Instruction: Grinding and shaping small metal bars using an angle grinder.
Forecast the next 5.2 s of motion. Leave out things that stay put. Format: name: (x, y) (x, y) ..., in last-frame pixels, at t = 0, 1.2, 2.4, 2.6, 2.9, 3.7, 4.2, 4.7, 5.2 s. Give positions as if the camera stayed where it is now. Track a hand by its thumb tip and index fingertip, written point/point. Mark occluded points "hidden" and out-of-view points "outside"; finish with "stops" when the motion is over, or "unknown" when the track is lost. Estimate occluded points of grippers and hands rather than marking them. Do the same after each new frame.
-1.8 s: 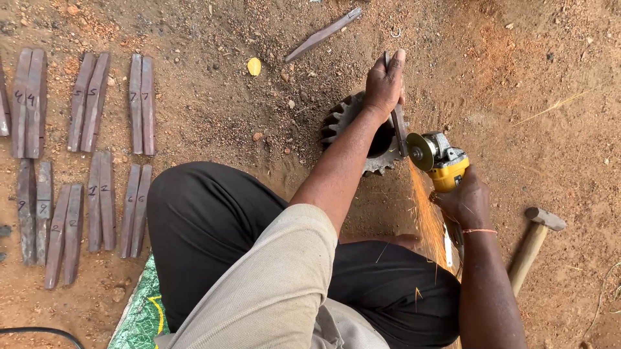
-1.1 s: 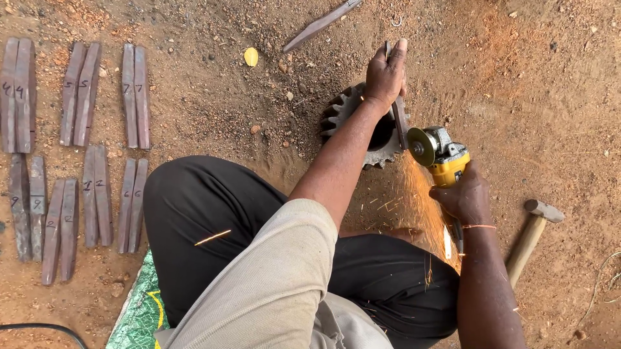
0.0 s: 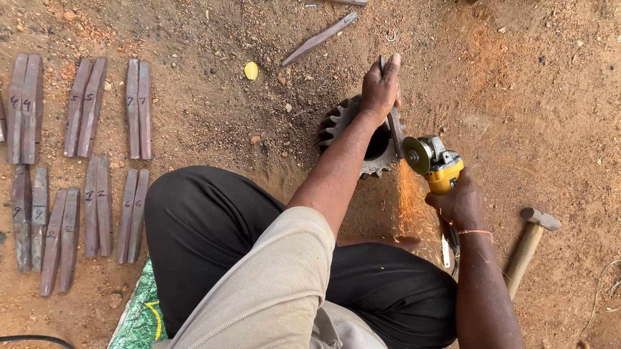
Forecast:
yellow angle grinder: (441, 172) (439, 171) (455, 167) (486, 172) (478, 176) (445, 175) stops
tapered metal bar: (391, 109) (391, 108) (388, 108) (362, 99) (356, 103) (387, 106) stops
left hand: (397, 57)/(395, 74) (397, 57)/(395, 73) (390, 46)/(387, 68) (334, 45)/(347, 59) (339, 52)/(350, 69) (385, 46)/(390, 61) (386, 48)/(385, 64) (388, 48)/(386, 64) (386, 48)/(390, 62)
right hand: (427, 199)/(455, 179) (427, 198)/(455, 178) (433, 187)/(457, 169) (457, 185)/(487, 165) (453, 197)/(488, 181) (432, 199)/(455, 180) stops

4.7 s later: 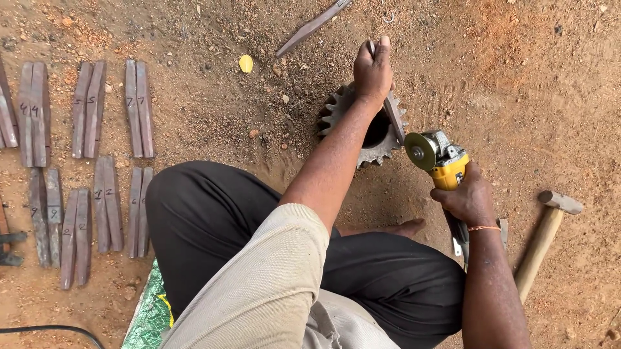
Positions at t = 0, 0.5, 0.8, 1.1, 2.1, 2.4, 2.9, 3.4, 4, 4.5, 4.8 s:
yellow angle grinder: (445, 168) (449, 168) (448, 167) (448, 167) (451, 167) (451, 165) (451, 163) (454, 159) (455, 156) (456, 158) (457, 161)
left hand: (386, 38)/(385, 54) (383, 38)/(390, 51) (384, 37)/(389, 52) (385, 36)/(390, 53) (389, 38)/(392, 53) (391, 38)/(395, 55) (394, 39)/(395, 57) (398, 39)/(397, 57) stops
right hand: (434, 194)/(462, 169) (437, 194)/(464, 170) (436, 194)/(464, 171) (436, 194)/(464, 170) (437, 195)/(467, 171) (439, 194)/(469, 168) (438, 193)/(470, 167) (442, 190)/(473, 164) (443, 186)/(474, 159) (444, 190)/(477, 164) (446, 191)/(478, 165)

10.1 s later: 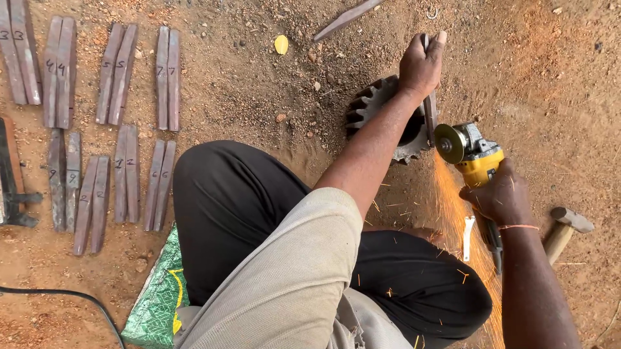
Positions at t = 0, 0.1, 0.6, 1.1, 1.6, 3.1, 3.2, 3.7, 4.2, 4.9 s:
left hand: (443, 36)/(437, 51) (445, 36)/(437, 52) (443, 35)/(436, 52) (441, 37)/(433, 54) (441, 36)/(433, 53) (439, 39)/(433, 52) (440, 40)/(432, 56) (440, 42)/(430, 58) (434, 36)/(431, 51) (430, 35)/(423, 48)
right hand: (462, 195)/(496, 170) (462, 196)/(499, 174) (459, 195)/(495, 174) (457, 194)/(489, 174) (457, 194)/(492, 170) (455, 194)/(482, 164) (456, 193)/(479, 166) (457, 193)/(485, 170) (459, 194)/(490, 172) (450, 191)/(480, 170)

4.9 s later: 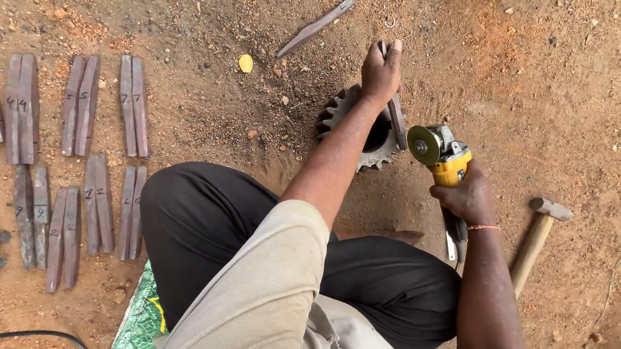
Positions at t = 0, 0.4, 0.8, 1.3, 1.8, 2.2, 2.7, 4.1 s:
yellow angle grinder: (448, 165) (446, 163) (446, 162) (445, 163) (446, 161) (444, 159) (495, 168) (576, 250)
tapered metal bar: (393, 97) (394, 97) (396, 95) (396, 96) (397, 95) (396, 94) (389, 95) (337, 38)
left hand: (399, 41)/(395, 53) (403, 41)/(396, 55) (404, 41)/(398, 53) (404, 43)/(398, 56) (406, 41)/(399, 53) (404, 39)/(398, 51) (388, 29)/(395, 41) (365, 297)/(361, 263)
right hand: (434, 190)/(462, 167) (432, 188)/(458, 166) (432, 189)/(459, 166) (432, 186)/(460, 167) (434, 185)/(456, 164) (433, 183)/(454, 159) (465, 183)/(489, 164) (535, 243)/(576, 240)

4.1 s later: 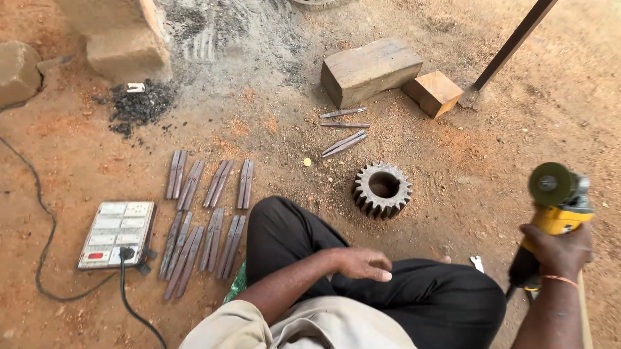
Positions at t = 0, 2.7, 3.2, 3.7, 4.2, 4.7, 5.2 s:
yellow angle grinder: (557, 219) hidden hidden hidden (485, 239) (473, 232) (462, 226)
tapered metal bar marked 7: (248, 184) (258, 183) (280, 186) (277, 198) (348, 178) (376, 193) (380, 194)
tapered metal bar marked 7: (243, 184) (253, 183) (258, 194) (250, 198) stops
left hand: (384, 278)/(384, 267) (257, 179)/(250, 185) (265, 190)/(274, 183) (269, 190)/(274, 188) (343, 184)/(348, 175) (364, 197)/(366, 190) (374, 201)/(370, 206)

